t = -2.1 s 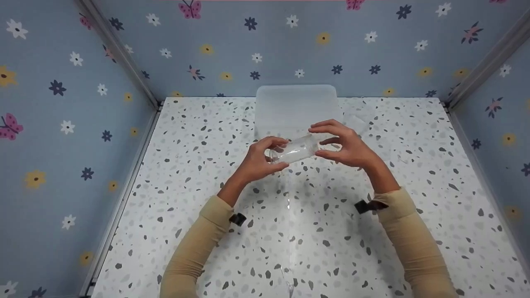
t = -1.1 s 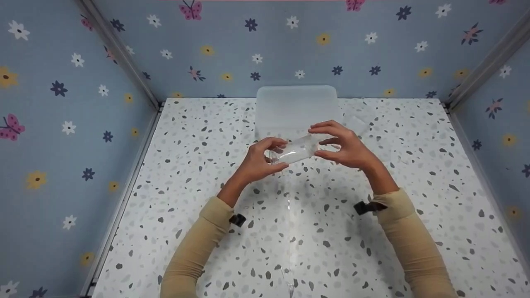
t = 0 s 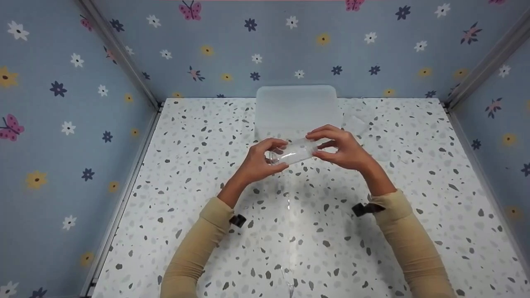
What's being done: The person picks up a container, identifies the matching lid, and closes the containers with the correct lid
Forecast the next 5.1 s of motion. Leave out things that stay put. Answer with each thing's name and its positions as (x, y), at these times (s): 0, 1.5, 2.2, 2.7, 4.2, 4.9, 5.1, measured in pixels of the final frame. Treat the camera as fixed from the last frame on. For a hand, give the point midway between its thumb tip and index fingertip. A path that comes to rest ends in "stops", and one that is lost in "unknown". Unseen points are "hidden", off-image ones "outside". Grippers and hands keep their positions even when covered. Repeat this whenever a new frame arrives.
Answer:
clear cylindrical plastic jar: (292, 152) (292, 153) (292, 153) (296, 152) (325, 141) (349, 120) (357, 114)
round translucent screw lid: (313, 147) (313, 146) (312, 147) (317, 146) (346, 136) (371, 116) (379, 110)
left hand: (282, 150) (281, 150) (282, 150) (280, 151) (259, 152) (253, 154) (254, 155)
right hand: (304, 143) (303, 142) (300, 144) (304, 144) (336, 132) (360, 111) (367, 105)

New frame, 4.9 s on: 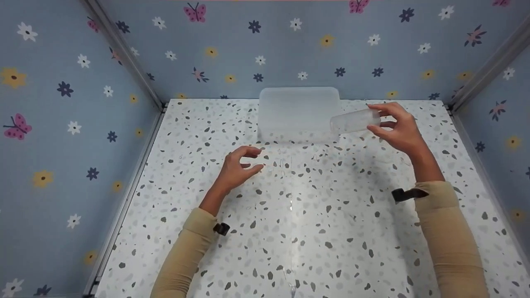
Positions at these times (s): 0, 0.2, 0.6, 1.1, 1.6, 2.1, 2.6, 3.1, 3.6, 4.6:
clear cylindrical plastic jar: (352, 122) (360, 115) (379, 98) (400, 93) (407, 99) (402, 112) (397, 121) (393, 124) (392, 124) hidden
round translucent screw lid: (374, 118) (383, 112) (401, 94) (416, 90) (419, 93) (412, 102) (406, 111) stops
left hand: (256, 155) (257, 156) (256, 156) (255, 157) (254, 157) (251, 158) (250, 160) (250, 160) (250, 160) (245, 152)
right hand: (363, 113) (370, 107) (387, 89) (405, 81) (409, 88) (402, 96) (395, 105) (393, 109) (393, 109) (382, 103)

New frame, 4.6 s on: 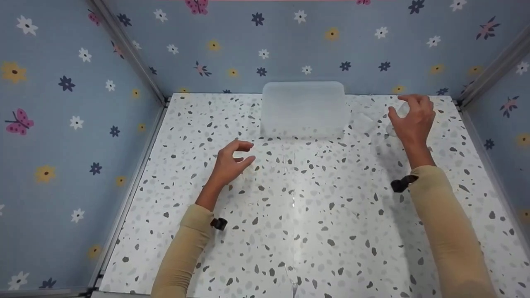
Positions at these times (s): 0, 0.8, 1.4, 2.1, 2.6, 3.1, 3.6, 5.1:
small clear square container: (364, 122) (364, 122) (364, 122) (364, 122) (364, 122) (361, 120) (361, 120) (357, 112)
left hand: (247, 147) (235, 130) (238, 137) (238, 142) (239, 144) stops
right hand: (389, 99) (373, 106) (363, 115) stops

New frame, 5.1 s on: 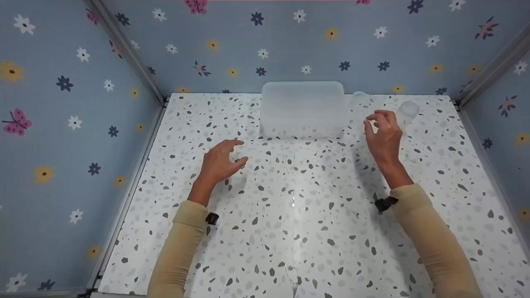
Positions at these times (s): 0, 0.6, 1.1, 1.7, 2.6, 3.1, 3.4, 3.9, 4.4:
small clear square container: (357, 112) (342, 127) (329, 143) (313, 152) (302, 163) stops
left hand: (239, 146) (237, 144) (239, 141) (243, 135) (245, 138) (244, 138) (249, 139) (258, 142) (258, 142)
right hand: (360, 116) (349, 127) (338, 132) (322, 146) (308, 166) (309, 163) (319, 156) (341, 142) (361, 135)

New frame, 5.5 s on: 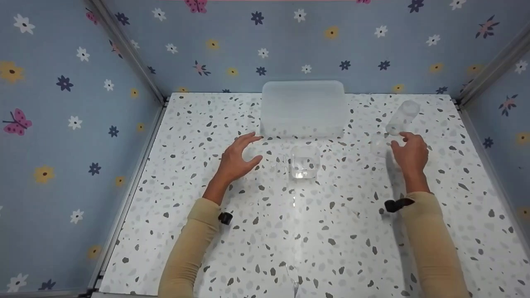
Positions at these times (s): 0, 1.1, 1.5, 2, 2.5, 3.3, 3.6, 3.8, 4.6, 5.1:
square translucent lid: (383, 145) (383, 145) (384, 146) (382, 149) (381, 149) (379, 148) (380, 149) (380, 148) (375, 136) (370, 134)
left hand: (255, 143) (251, 140) (251, 140) (248, 141) (241, 141) (241, 144) (240, 141) stops
right hand: (390, 133) (394, 143) (392, 145) (389, 147) (390, 145) (388, 142) (390, 140) (392, 138) (388, 128) (384, 127)

